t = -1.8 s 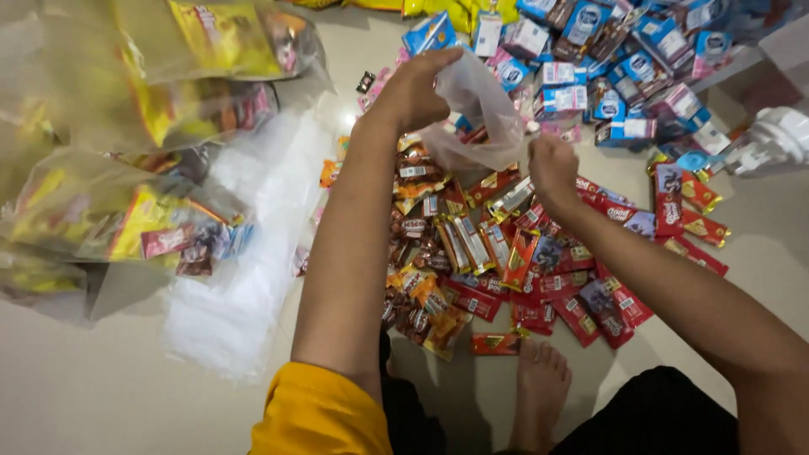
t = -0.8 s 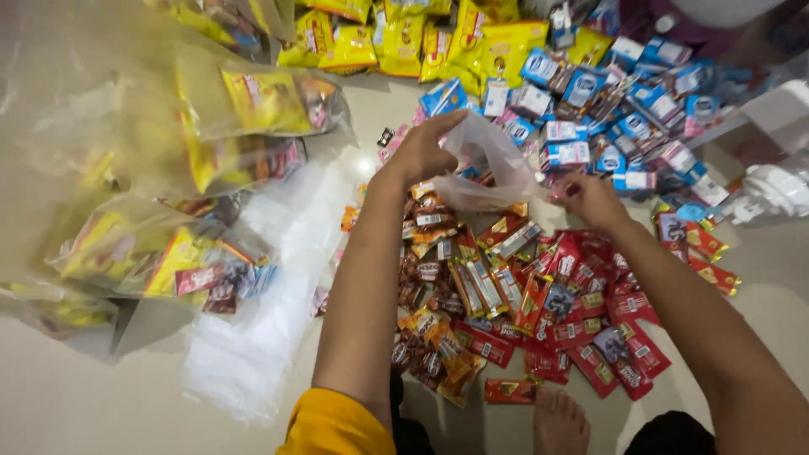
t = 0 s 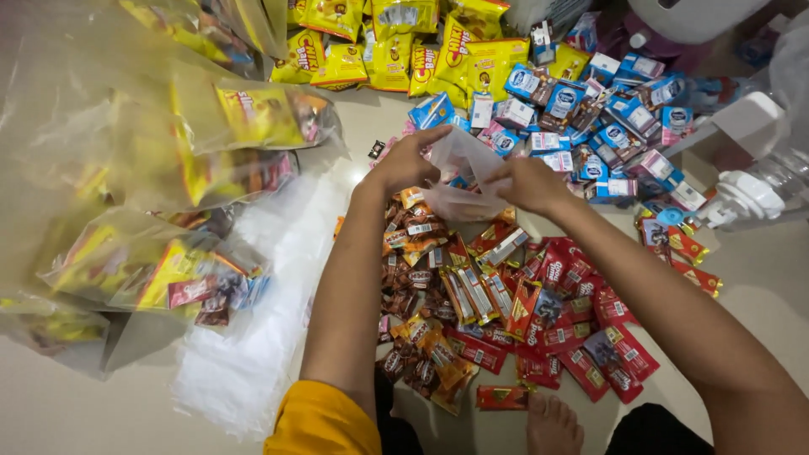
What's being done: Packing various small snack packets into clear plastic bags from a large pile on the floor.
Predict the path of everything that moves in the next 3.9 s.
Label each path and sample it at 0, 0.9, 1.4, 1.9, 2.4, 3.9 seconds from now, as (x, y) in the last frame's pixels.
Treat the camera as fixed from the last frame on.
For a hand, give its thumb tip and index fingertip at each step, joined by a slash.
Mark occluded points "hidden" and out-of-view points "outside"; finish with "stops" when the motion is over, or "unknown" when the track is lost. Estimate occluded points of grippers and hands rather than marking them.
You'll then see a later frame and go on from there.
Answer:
clear plastic bag: (465, 177) (454, 166) (488, 185) (476, 180) (470, 191) (470, 195)
yellow Chiki Balls packet: (496, 67) (480, 69) (474, 70) (544, 90) (496, 166) (473, 186)
left hand: (442, 178)/(456, 126) (456, 186)/(464, 164) (464, 206)/(467, 196) (441, 179)/(454, 148) (446, 191)/(454, 145) (434, 185)/(442, 153)
right hand: (493, 189)/(481, 182) (497, 76)/(488, 41) (498, 93)/(495, 65) (567, 72)/(562, 74) (523, 174)/(516, 150) (514, 199)/(511, 189)

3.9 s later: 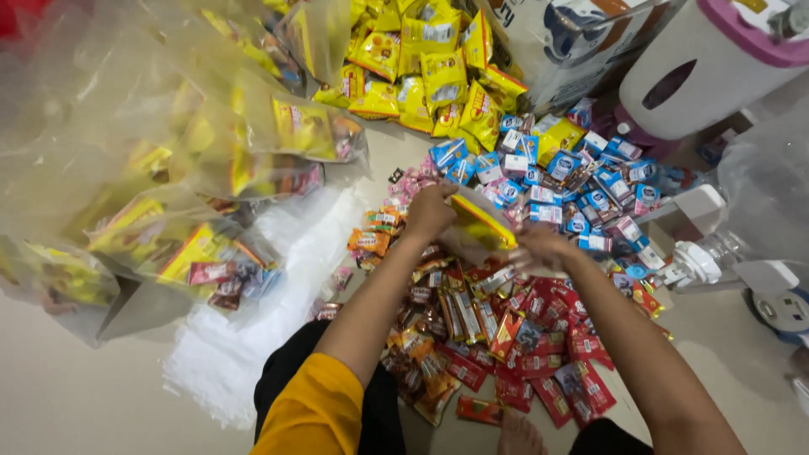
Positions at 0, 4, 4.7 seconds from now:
clear plastic bag: (478, 230) hidden (149, 298)
clear plastic bag: hidden (326, 185) (540, 255)
left hand: (451, 217)/(461, 192) (291, 221)/(302, 233) (517, 203)/(520, 153)
right hand: (513, 239)/(510, 231) (531, 190)/(519, 170) (542, 221)/(550, 217)

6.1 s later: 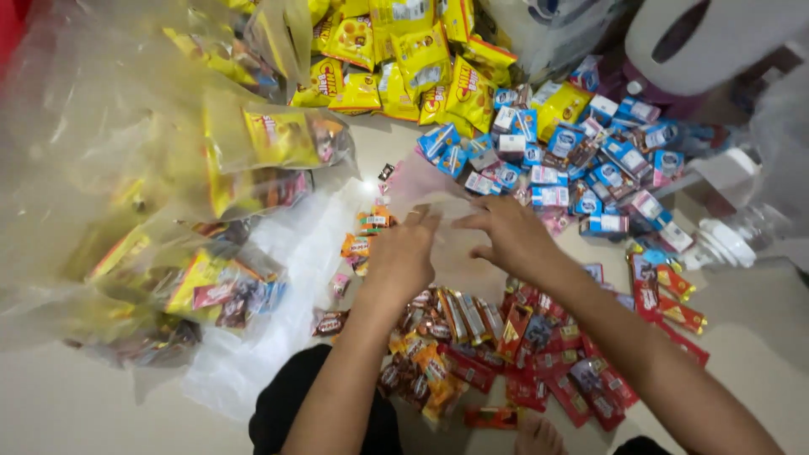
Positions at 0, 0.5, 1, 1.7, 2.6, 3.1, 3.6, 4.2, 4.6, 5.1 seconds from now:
clear plastic bag: (449, 227) (361, 184) (346, 179) (347, 193) hidden hidden hidden (331, 203) (341, 222) (395, 223)
yellow Chiki Balls packet: hidden (431, 108) (431, 108) (431, 108) (431, 108) (431, 108) (446, 153) (432, 184) stops
yellow Chiki Balls packet: (470, 95) (470, 95) (470, 95) (470, 95) (470, 95) (470, 95) (481, 124) (465, 156) stops
yellow Chiki Balls packet: hidden hidden hidden hidden (314, 53) (314, 53) (376, 104) (393, 161) stops
yellow Chiki Balls packet: hidden hidden hidden (399, 107) (356, 113) (377, 164) (374, 202) stops
blue and pink milk carton: hidden hidden hidden hidden hidden hidden hidden hidden (505, 180) (442, 248)
left hand: (417, 262)/(437, 220) (321, 215)/(338, 171) (312, 213)/(328, 176) (316, 231)/(327, 198) unknown
right hand: (473, 256)/(459, 227) (430, 127)/(426, 127) (420, 135)/(425, 119) (421, 129)/(438, 117) (355, 132)/(344, 107) (388, 178)/(383, 166) (402, 128)/(421, 108) (470, 177)/(473, 158) (504, 183)/(518, 185) (447, 279)/(459, 231)

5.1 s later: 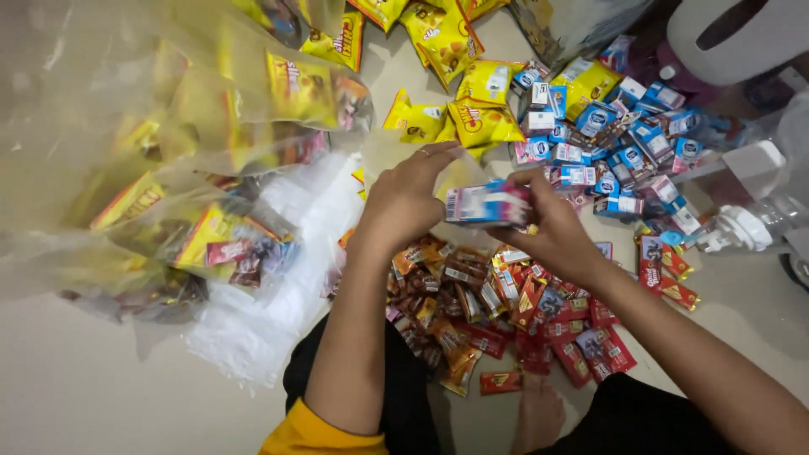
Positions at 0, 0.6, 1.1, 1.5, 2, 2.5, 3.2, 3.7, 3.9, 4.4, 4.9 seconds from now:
clear plastic bag: (442, 177) (512, 212) (521, 204) (522, 203) (524, 209) (528, 207) (535, 254) (534, 258) (535, 260) (524, 276) (524, 275)
blue and pink milk carton: (487, 205) (502, 233) (487, 227) (486, 229) (485, 226) hidden hidden hidden hidden hidden hidden
orange and gold wafer bar: hidden hidden hidden (542, 221) (567, 175) (496, 228) hidden hidden hidden hidden hidden
red Good Time cookie packet: hidden hidden hidden hidden hidden hidden (601, 207) (627, 261) (591, 266) (571, 310) (524, 304)
left hand: (431, 203)/(458, 154) (465, 227)/(514, 176) (458, 226)/(498, 182) (458, 231)/(497, 178) (470, 233)/(501, 176) (470, 234)/(499, 181) (468, 285)/(515, 224) (462, 310)/(509, 238) (463, 312)/(508, 237) (462, 321)/(506, 238) (472, 323)/(512, 243)
right hand: (489, 235)/(505, 189) (532, 230)/(528, 178) (542, 228)/(531, 221) (566, 210)/(567, 209) (602, 161)/(607, 162) (561, 252)/(547, 230) (610, 214)/(611, 205) (653, 274)/(645, 265) (623, 286)/(616, 272) (605, 319)/(600, 321) (547, 309)/(536, 312)

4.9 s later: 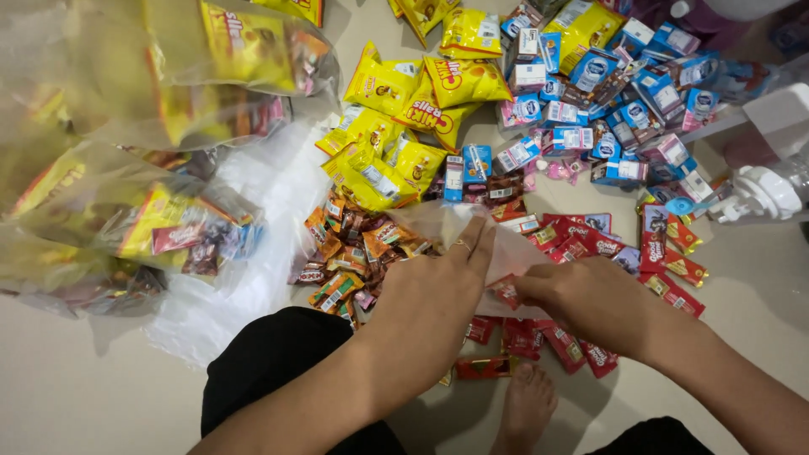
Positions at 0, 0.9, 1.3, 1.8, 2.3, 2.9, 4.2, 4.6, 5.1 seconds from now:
clear plastic bag: (503, 259) (502, 252) (493, 250) (496, 249) (505, 247) (503, 242) (503, 254) (509, 260) (514, 257)
red Good Time cookie packet: (508, 291) (516, 295) (521, 289) (524, 283) (523, 281) (523, 281) hidden hidden hidden
left hand: (443, 317)/(488, 221) (453, 284)/(479, 270) (463, 301)/(495, 238) (469, 287)/(480, 280) (462, 296)/(486, 264) (463, 307)/(489, 227) (448, 309)/(487, 242) (438, 324)/(481, 248) (433, 297)/(476, 245)
right hand: (534, 297)/(522, 300) (537, 299)/(535, 305) (545, 295)/(532, 291) (550, 293)/(543, 291) (553, 293)/(542, 289) (551, 292)/(541, 288) (534, 272)/(536, 246) (566, 297)/(534, 248) (601, 186)/(583, 181)

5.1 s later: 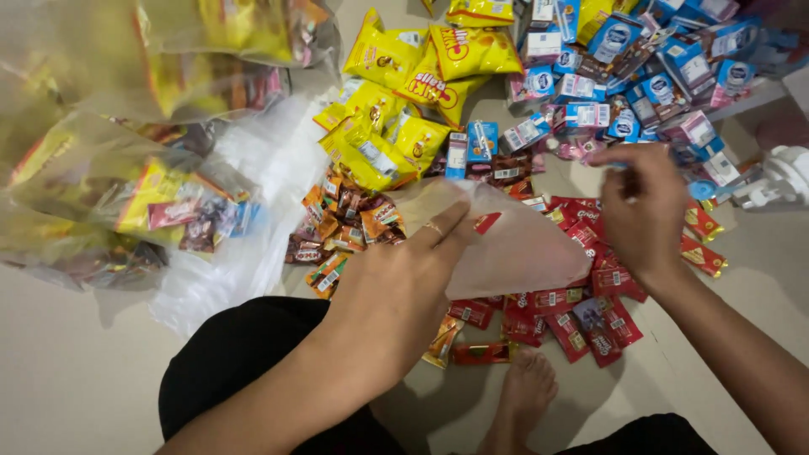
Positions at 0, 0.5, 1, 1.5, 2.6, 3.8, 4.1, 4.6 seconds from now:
clear plastic bag: (512, 243) (518, 243) (515, 241) (500, 230) (505, 227) (487, 228) (491, 228) (499, 227)
gold wafer bar: hidden hidden (541, 200) (532, 233) hidden hidden hidden hidden
small orange and green snack packet: (327, 274) (327, 274) (327, 274) (327, 274) hidden (312, 277) (317, 271) (309, 274)
left hand: (424, 283)/(472, 229) (423, 292)/(475, 227) (429, 286)/(475, 226) (427, 272)/(466, 205) (321, 238)/(309, 221) (360, 286)/(353, 252) (368, 283)/(369, 257) (344, 266)/(348, 263)
right hand: (615, 167)/(595, 161) (542, 228)/(533, 207) (546, 201)/(560, 210) (539, 257)/(538, 224) (552, 248)/(554, 185) (535, 237)/(526, 180) (542, 234)/(528, 178) (553, 232)/(536, 175)

